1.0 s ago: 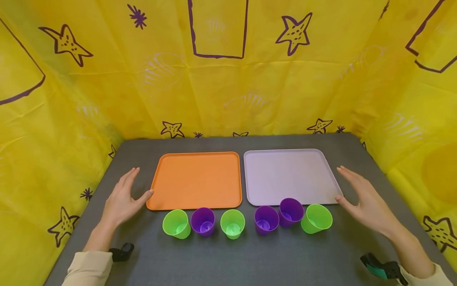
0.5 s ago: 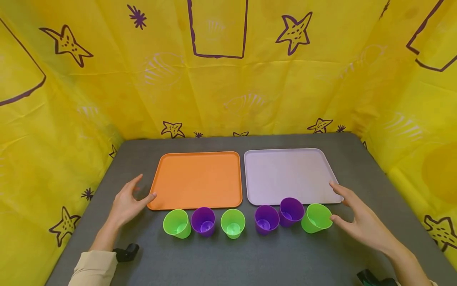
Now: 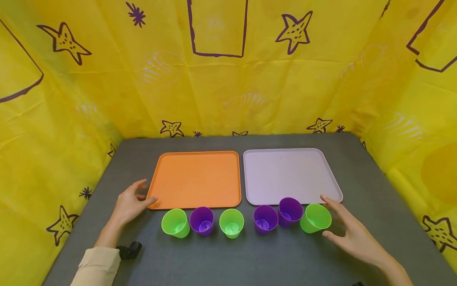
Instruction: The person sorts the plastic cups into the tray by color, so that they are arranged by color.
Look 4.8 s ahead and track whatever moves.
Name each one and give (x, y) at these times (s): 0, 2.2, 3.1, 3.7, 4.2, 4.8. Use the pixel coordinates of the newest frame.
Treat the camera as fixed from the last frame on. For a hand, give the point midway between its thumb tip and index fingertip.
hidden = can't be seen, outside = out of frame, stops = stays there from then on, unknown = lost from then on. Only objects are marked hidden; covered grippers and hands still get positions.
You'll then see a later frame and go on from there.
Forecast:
green plastic cup: (316, 218) (313, 177) (268, 152) (239, 152) (215, 153) (193, 160)
right hand: (323, 219) (312, 177) (265, 150) (234, 149) (209, 150) (188, 156)

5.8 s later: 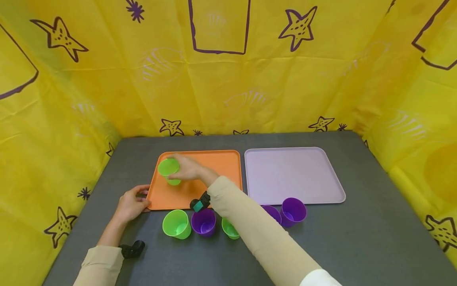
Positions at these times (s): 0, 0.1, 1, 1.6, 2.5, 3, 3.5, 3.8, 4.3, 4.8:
green plastic cup: (176, 224) (176, 224) (176, 224) (176, 224) (176, 224) (176, 224) (176, 224) (175, 224) (174, 224) (172, 208)
right hand: (163, 168) (161, 168) (156, 165) (155, 164) (157, 200) (165, 220) (168, 228) (167, 229) (165, 228) (164, 211)

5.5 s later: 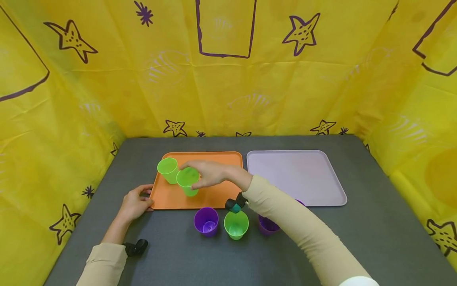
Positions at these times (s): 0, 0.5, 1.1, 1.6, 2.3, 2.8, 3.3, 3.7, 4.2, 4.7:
green plastic cup: (189, 181) (193, 174) (196, 171) stops
right hand: (181, 180) (186, 172) (189, 168) (189, 167) (191, 167) (191, 165) (194, 167) (197, 179) (206, 202) (220, 218)

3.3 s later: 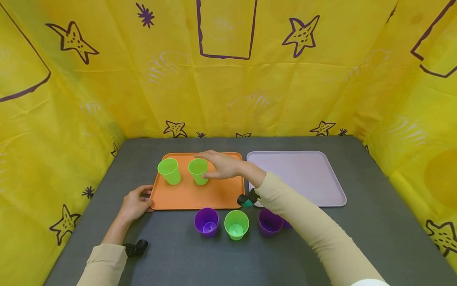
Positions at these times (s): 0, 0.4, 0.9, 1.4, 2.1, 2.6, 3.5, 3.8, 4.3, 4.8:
green plastic cup: (236, 225) (236, 225) (236, 225) (236, 225) (236, 225) (235, 225) (233, 197) (233, 185) (231, 175) (228, 171)
right hand: (195, 167) (198, 179) (206, 202) (220, 218) (228, 231) (229, 228) (226, 199) (226, 185) (224, 174) (221, 168)

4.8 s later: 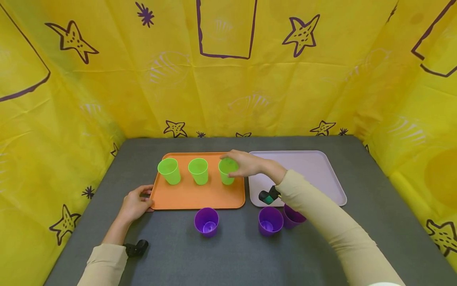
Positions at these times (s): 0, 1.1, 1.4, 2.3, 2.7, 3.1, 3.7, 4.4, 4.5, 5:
right hand: (221, 168) (220, 164) (225, 162) (264, 151) (294, 153) (325, 156) (345, 173) (340, 186) stops

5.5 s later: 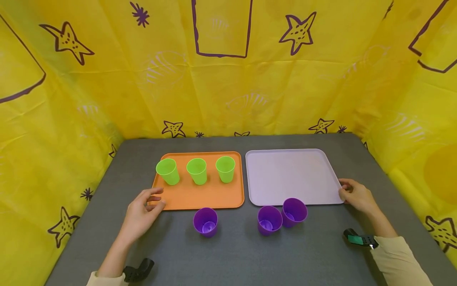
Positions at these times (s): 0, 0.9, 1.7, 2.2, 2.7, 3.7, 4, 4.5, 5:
purple plastic cup: (206, 222) (206, 222) (205, 221) (207, 218) (219, 195) (258, 170) (264, 168) stops
left hand: (160, 197) (200, 219) (206, 222) (208, 218) (220, 196) (260, 168) (266, 166) (269, 164) (269, 163)

